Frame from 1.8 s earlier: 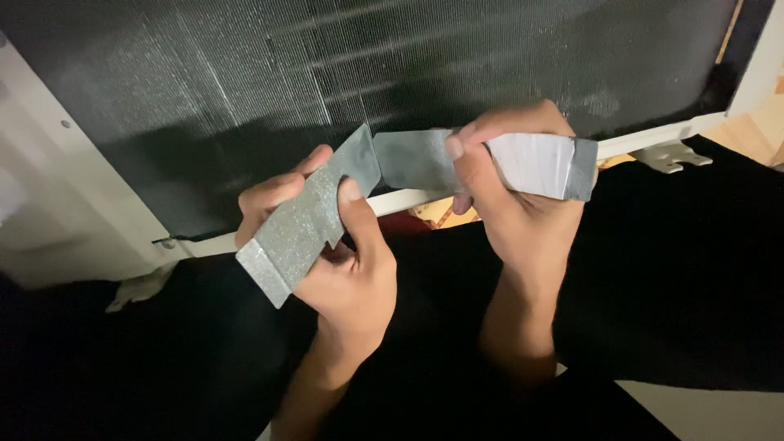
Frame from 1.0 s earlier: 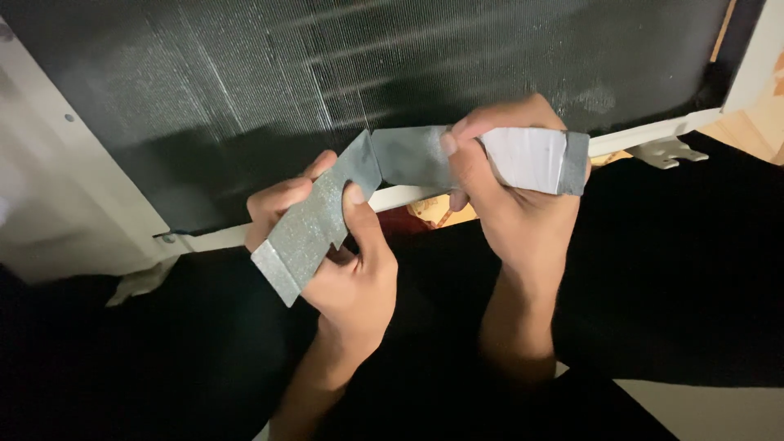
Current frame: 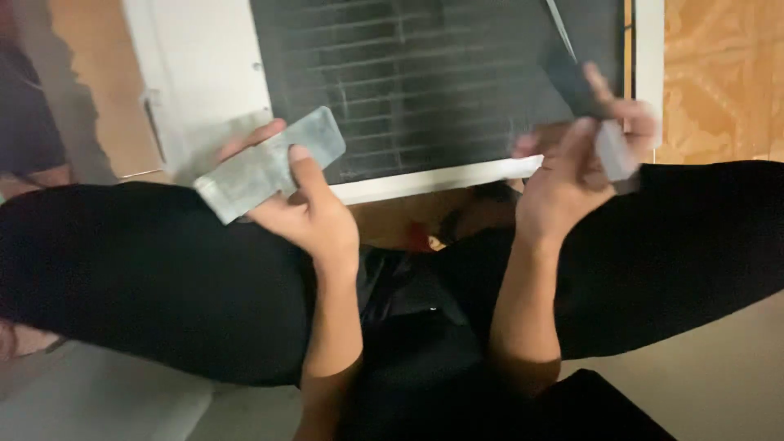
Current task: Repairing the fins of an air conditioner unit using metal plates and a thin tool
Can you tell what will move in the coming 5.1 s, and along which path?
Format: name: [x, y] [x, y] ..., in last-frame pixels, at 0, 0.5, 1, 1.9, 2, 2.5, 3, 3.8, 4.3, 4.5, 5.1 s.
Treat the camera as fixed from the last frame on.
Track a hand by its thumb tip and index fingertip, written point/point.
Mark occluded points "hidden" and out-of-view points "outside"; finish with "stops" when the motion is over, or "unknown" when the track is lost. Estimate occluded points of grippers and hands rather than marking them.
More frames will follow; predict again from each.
plain galvanized metal plate: [271, 164] [329, 146] [354, 128] [358, 125] [359, 125] [360, 125] [361, 123] [361, 120] [362, 121] [363, 121] [378, 135]
metal plate with white label: [592, 116] [496, 125] [504, 110] [482, 116] [478, 117] [475, 120] [471, 111] [467, 104] [469, 102] [506, 98] [495, 97]
left hand: [300, 154]/[240, 138] [352, 157]/[306, 111] [372, 142]/[349, 98] [375, 136]/[345, 93] [374, 136]/[348, 94] [370, 130]/[350, 97] [377, 136]/[349, 94] [382, 135]/[355, 89] [385, 135]/[358, 91] [383, 135]/[358, 92] [394, 150]/[379, 113]
right hand: [584, 115]/[612, 109] [481, 131]/[516, 103] [505, 104]/[532, 94] [496, 93]/[477, 91] [492, 95]/[472, 92] [492, 91]/[471, 95] [444, 116]/[459, 75] [441, 117]/[441, 90] [441, 113]/[438, 90] [479, 94]/[480, 70] [468, 98]/[468, 76]

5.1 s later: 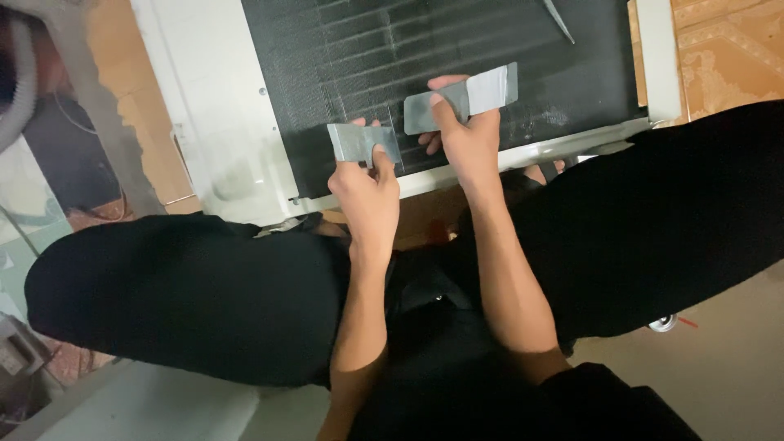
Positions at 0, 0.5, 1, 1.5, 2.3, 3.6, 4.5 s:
plain galvanized metal plate: [364, 143] [360, 153] [342, 136] [348, 112] [358, 109] [357, 110] [353, 114]
left hand: [379, 154]/[362, 125] [373, 166]/[359, 135] [359, 143]/[338, 114] [364, 119]/[336, 89] [365, 107]/[348, 83] [369, 110]/[346, 87] [359, 117]/[345, 92]

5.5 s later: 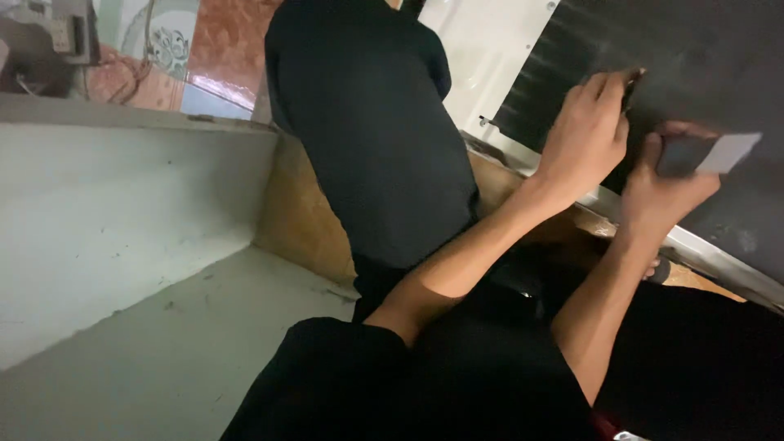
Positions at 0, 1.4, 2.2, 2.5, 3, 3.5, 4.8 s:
plain galvanized metal plate: [632, 88] [640, 82] [642, 71] [657, 88] [650, 98] [669, 105] [688, 147]
metal plate with white label: [708, 154] [728, 161] [742, 155] [724, 147] [722, 146] [723, 174] [748, 167]
left hand: [617, 117]/[634, 72] [621, 123]/[642, 77] [621, 123]/[636, 90] [632, 135]/[635, 121] [631, 140]/[658, 91] [646, 152]/[665, 101] [661, 172]/[700, 128]
right hand: [652, 141]/[665, 127] [675, 136]/[675, 133] [700, 136]/[707, 124] [681, 134]/[691, 117] [678, 137]/[685, 121] [659, 154]/[674, 147] [672, 163]/[714, 162]

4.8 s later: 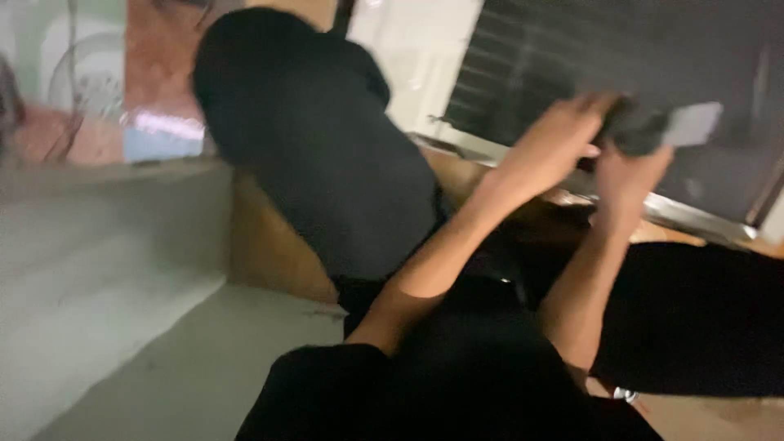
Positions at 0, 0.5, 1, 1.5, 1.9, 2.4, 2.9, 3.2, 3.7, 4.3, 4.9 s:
plain galvanized metal plate: [616, 119] [608, 110] [603, 122] [625, 136] [582, 97] [565, 104] [562, 107] [553, 109] [547, 107] [548, 106] [555, 104]
metal plate with white label: [671, 127] [719, 162] [689, 147] [689, 150] [705, 163] [650, 145] [645, 142] [652, 142] [642, 140] stops
left hand: [597, 146]/[622, 99] [615, 150]/[636, 96] [598, 158]/[632, 114] [607, 165]/[641, 117] [596, 131]/[611, 86] [575, 137]/[592, 104] [574, 136]/[588, 104] [568, 139]/[579, 104] [564, 135]/[571, 101] [566, 133]/[573, 101] [567, 129]/[578, 97]
right hand: [607, 134]/[642, 127] [721, 141]/[704, 134] [681, 137]/[656, 133] [696, 121]/[644, 156] [726, 142]/[680, 130] [660, 123]/[629, 118] [642, 124]/[628, 118] [642, 125]/[631, 117] [640, 125]/[625, 117] [621, 128]/[618, 118] [621, 123]/[620, 114]

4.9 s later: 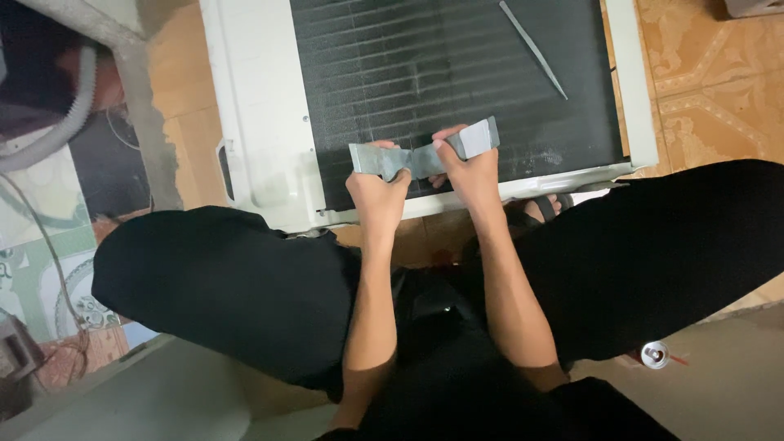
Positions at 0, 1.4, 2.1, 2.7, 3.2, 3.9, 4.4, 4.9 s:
plain galvanized metal plate: [380, 160] [378, 152] [379, 145] [376, 141] [379, 139] [382, 143] [386, 147] [392, 160]
left hand: [402, 171]/[392, 147] [401, 159]/[387, 136] [400, 150]/[387, 129] [396, 144]/[380, 122] [397, 145]/[383, 124] [400, 152]/[389, 130] [401, 156]/[392, 134] [411, 170]/[402, 146]
right hand: [433, 146]/[429, 141] [436, 136]/[432, 133] [441, 129]/[436, 125] [449, 126]/[439, 130] [440, 128]/[432, 130] [436, 135]/[428, 131] [435, 141]/[427, 137] [444, 153]/[435, 148]

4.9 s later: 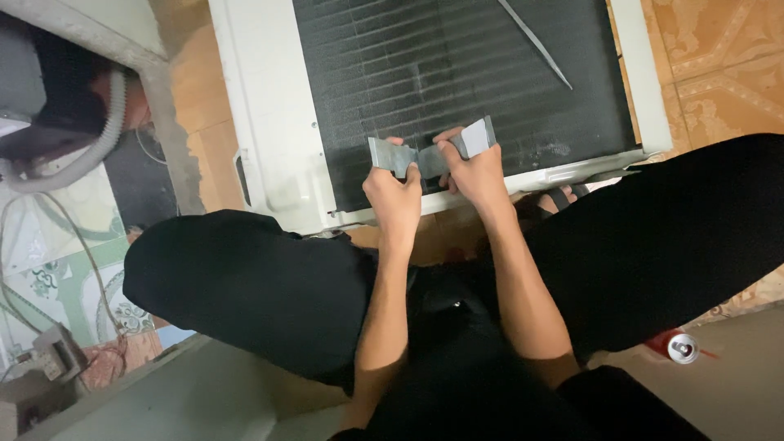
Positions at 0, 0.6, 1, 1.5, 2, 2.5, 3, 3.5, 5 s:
plain galvanized metal plate: [393, 157] [394, 172] [394, 175] [363, 166] [379, 161] [381, 156] [384, 153] [389, 153] [346, 152]
metal plate with white label: [456, 147] [452, 161] [454, 163] [482, 143] [472, 138] [474, 132] [472, 132] [472, 133] [497, 131]
left hand: [412, 165]/[402, 143] [411, 179]/[401, 156] [412, 182]/[400, 160] [384, 170]/[369, 148] [401, 160]/[385, 141] [406, 163]/[389, 139] [408, 164]/[393, 139] [412, 164]/[400, 136] [374, 158]/[342, 131]
right hand: [444, 147]/[435, 143] [443, 160]/[432, 157] [437, 166]/[428, 162] [467, 132]/[461, 125] [462, 128]/[452, 127] [462, 123]/[458, 120] [459, 124]/[455, 120] [458, 124]/[455, 120] [478, 123]/[486, 112]

